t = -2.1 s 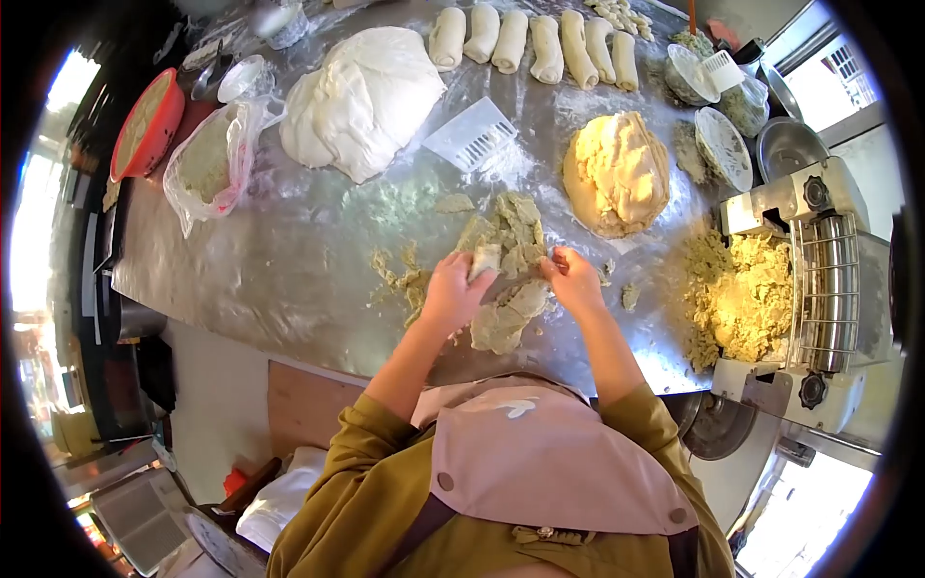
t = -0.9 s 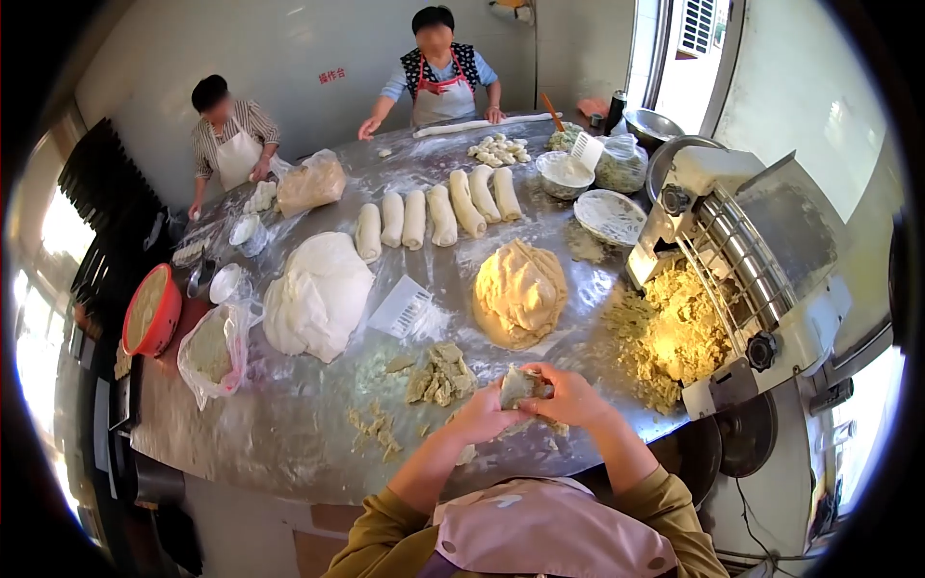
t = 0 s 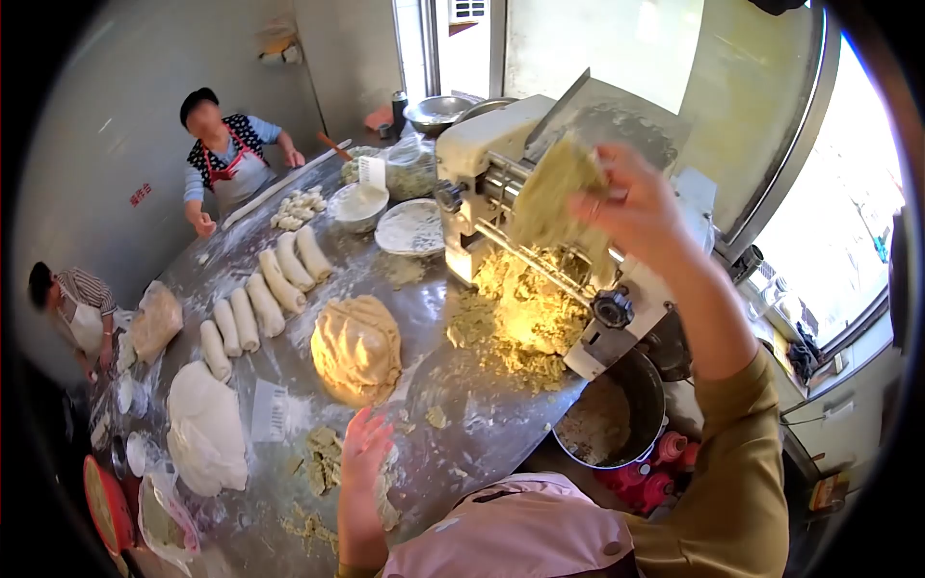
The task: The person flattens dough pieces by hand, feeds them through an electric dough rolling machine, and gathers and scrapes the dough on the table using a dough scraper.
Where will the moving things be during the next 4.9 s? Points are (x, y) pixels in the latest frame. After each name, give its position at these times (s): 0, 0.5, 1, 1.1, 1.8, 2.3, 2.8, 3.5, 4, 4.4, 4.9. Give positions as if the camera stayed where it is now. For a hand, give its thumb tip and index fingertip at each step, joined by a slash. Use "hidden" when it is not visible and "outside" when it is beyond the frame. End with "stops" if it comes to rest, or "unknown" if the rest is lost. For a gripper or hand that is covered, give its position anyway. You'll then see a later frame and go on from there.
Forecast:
greenish dough lump: (556, 195) (583, 157) (590, 176) (589, 177) (585, 180) (587, 190) (586, 196) hidden hidden hidden hidden
flat greenish dough piece: (384, 503) (384, 503) (384, 503) (384, 503) (384, 503) (384, 503) (384, 503) (384, 503) (384, 503) (370, 496) (387, 472)
small greenish dough scrap: (437, 418) (437, 418) (437, 418) (437, 418) (437, 418) (437, 418) (437, 418) (437, 418) (437, 418) (432, 417) (393, 435)
left hand: (382, 433)/(366, 408) (404, 416)/(396, 404) (409, 409)/(404, 399) (409, 408)/(404, 398) (432, 400)/(424, 391) (416, 409)/(408, 402) (412, 423)/(403, 414) (406, 448)/(395, 437) (377, 508)/(340, 499) (394, 521)/(344, 509) (386, 511)/(351, 491)
right hand: (574, 198)/(584, 155) (588, 155)/(588, 133) (589, 155)/(596, 145) (586, 160)/(585, 144) (580, 177)/(589, 164) (559, 166)/(566, 168) (611, 184)/(608, 188) (598, 186)/(591, 188) (540, 300)/(514, 275) (419, 434)/(417, 411) (391, 446)/(398, 435)

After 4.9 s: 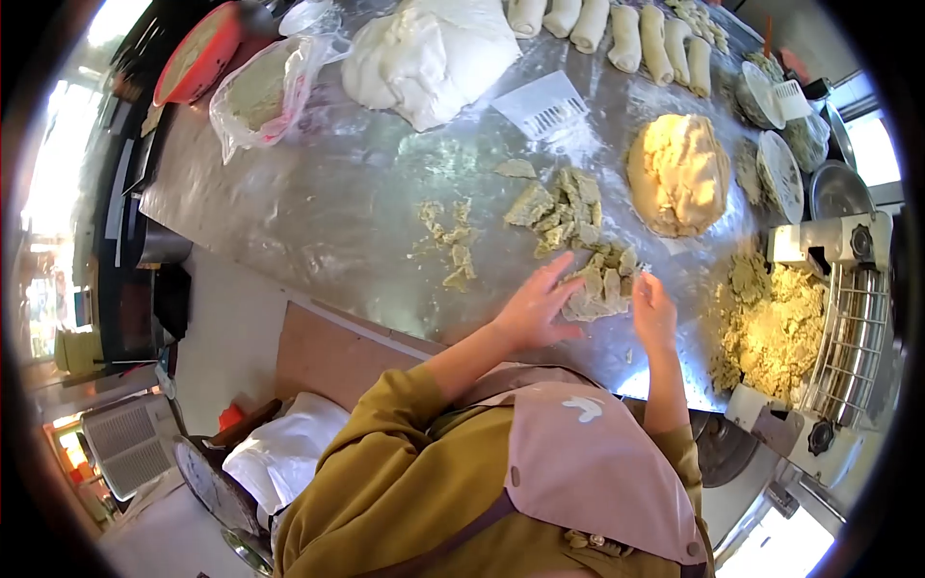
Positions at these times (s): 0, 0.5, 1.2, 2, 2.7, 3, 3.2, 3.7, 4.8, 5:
white plastic dough scraper: (541, 107) (541, 107) (540, 108) (511, 101) (444, 229) (439, 177) (390, 154) (466, 203) (566, 166) (563, 129)
pile of greenish dough chunks: (559, 210) (559, 210) (559, 210) (559, 210) (559, 210) (559, 210) (559, 210) (559, 210) (580, 228) (583, 229)
greenish dough crumbs: (449, 241) (459, 237) (463, 224) (453, 231) (480, 259) (489, 269) (489, 269) (489, 269) (541, 257) (531, 265)
left hand: (568, 322)/(572, 272) (468, 234)/(425, 199) (491, 234)/(485, 208) (517, 220)/(513, 209) (493, 288)/(423, 263) (500, 294)/(424, 261) (499, 294)/(419, 261) (505, 295)/(427, 256) (563, 308)/(518, 234) (550, 304)/(500, 244)
right hand: (638, 281)/(643, 275) (627, 251)/(635, 244) (570, 130)/(571, 103) (534, 88)/(523, 84) (447, 202)/(440, 199) (437, 162)/(433, 157) (383, 144)/(380, 140) (464, 169)/(457, 162) (596, 168)/(599, 163) (566, 128)/(574, 126)

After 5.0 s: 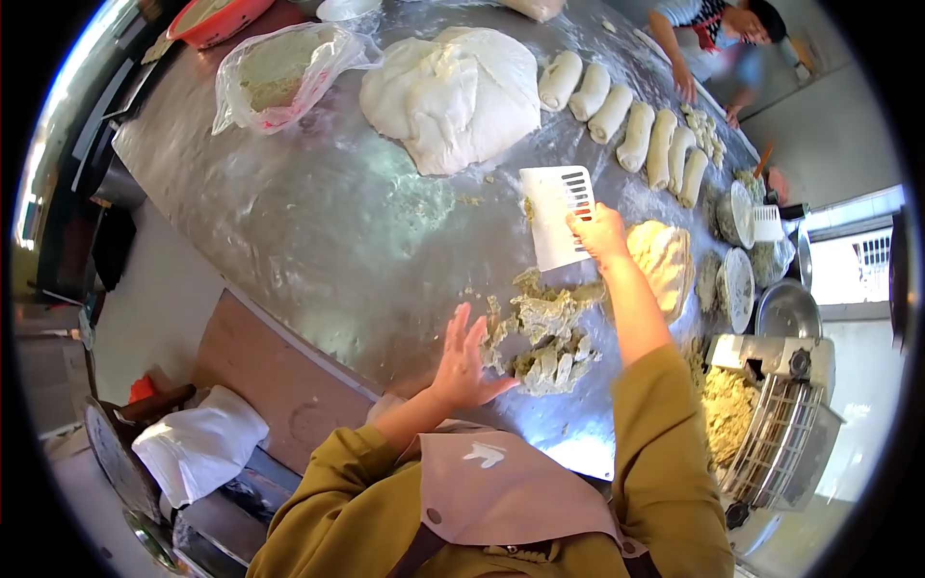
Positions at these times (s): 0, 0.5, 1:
white plastic dough scraper: (559, 215) (454, 204) (521, 284)
left hand: (511, 378)/(482, 317) (491, 360)/(457, 304) (497, 370)/(464, 319)
right hand: (567, 219)/(573, 218) (469, 199)/(471, 190) (561, 286)/(562, 277)

